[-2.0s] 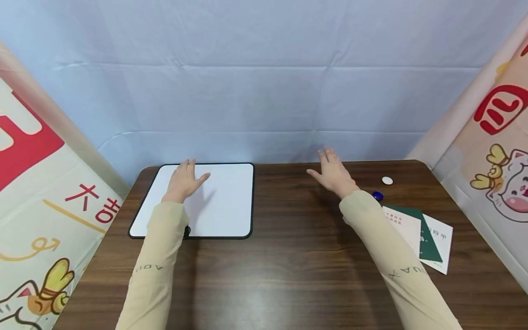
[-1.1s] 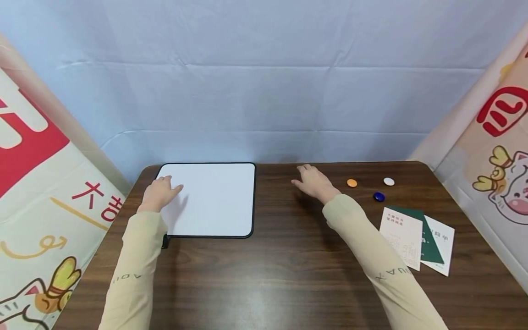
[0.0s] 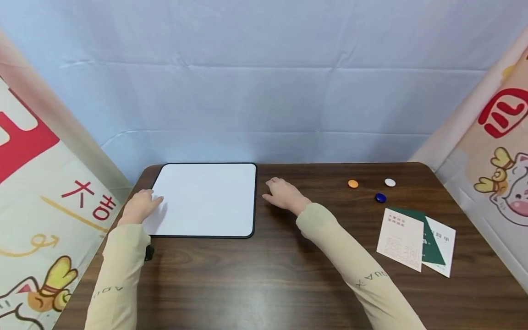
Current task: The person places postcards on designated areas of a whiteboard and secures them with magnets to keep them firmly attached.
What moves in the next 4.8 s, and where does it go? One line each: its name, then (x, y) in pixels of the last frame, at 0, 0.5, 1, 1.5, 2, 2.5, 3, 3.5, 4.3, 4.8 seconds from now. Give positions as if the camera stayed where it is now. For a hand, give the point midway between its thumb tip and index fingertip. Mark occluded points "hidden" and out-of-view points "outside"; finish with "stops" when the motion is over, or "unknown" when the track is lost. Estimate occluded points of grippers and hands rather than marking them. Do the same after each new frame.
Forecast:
black-framed whiteboard: (201, 199) (201, 199) (202, 199) (202, 199) (204, 200) (207, 202) (214, 205) (222, 210) (233, 215) (241, 220)
left hand: (164, 195) (162, 199) (162, 204) (162, 206) (165, 208) (167, 209) (172, 213) (179, 216) (190, 222) (195, 228)
right hand: (271, 189) (260, 197) (255, 202) (254, 206) (256, 207) (260, 210) (267, 214) (275, 219) (289, 226) (298, 231)

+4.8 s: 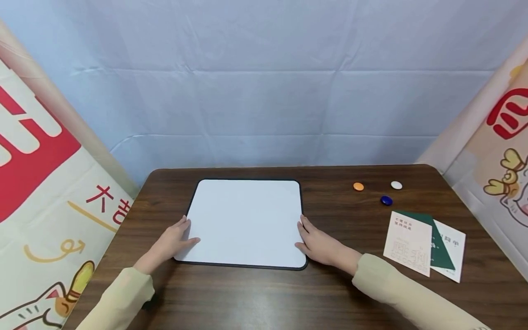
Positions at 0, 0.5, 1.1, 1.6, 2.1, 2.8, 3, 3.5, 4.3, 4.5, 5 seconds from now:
black-framed whiteboard: (245, 222) (254, 226) (263, 231) (270, 235) (278, 238) (285, 241) stops
left hand: (200, 230) (207, 235) (215, 242) (224, 247) (230, 252) (235, 257) (237, 258) (237, 253) (237, 248) (238, 248) (238, 253)
right hand: (303, 234) (313, 239) (324, 244) (333, 247) (342, 252) (351, 256) (354, 258) (355, 258) (357, 253) (363, 247) (384, 237)

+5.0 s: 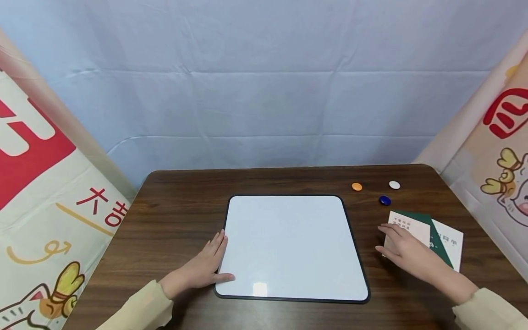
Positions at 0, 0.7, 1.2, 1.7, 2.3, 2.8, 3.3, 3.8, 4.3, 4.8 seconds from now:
pale pink postcard: (408, 241) (408, 241) (407, 242) (406, 242) (407, 241) (408, 241) (405, 237) (403, 232) (386, 226) (369, 223)
right hand: (383, 238) (408, 233) (424, 241) (418, 244) stops

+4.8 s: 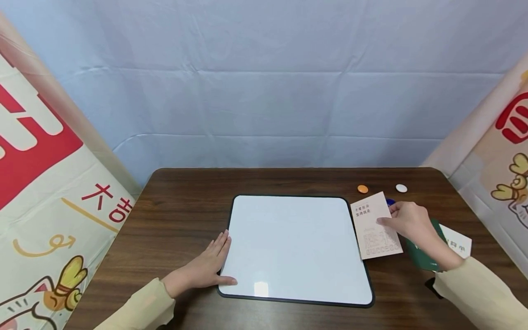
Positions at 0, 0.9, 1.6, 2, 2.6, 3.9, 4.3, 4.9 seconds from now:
pale pink postcard: (375, 226) (337, 220) (311, 219) (300, 220) (283, 222) (257, 231) (251, 236) (247, 239)
right hand: (390, 220) (351, 212) (324, 210) (314, 211) (298, 214) (271, 225) (265, 231) (260, 235)

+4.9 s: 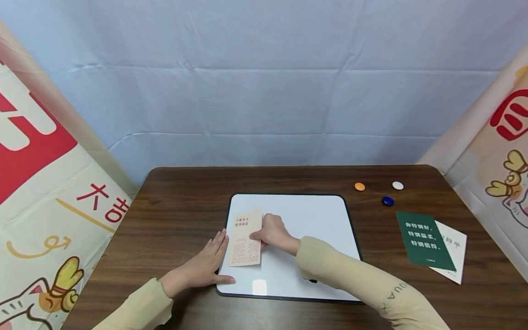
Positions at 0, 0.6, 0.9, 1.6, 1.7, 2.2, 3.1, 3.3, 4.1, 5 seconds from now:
right hand: (259, 234) (264, 229) (266, 228) (265, 235) (268, 233) (289, 217) (322, 199) (328, 195) (351, 188) (369, 182)

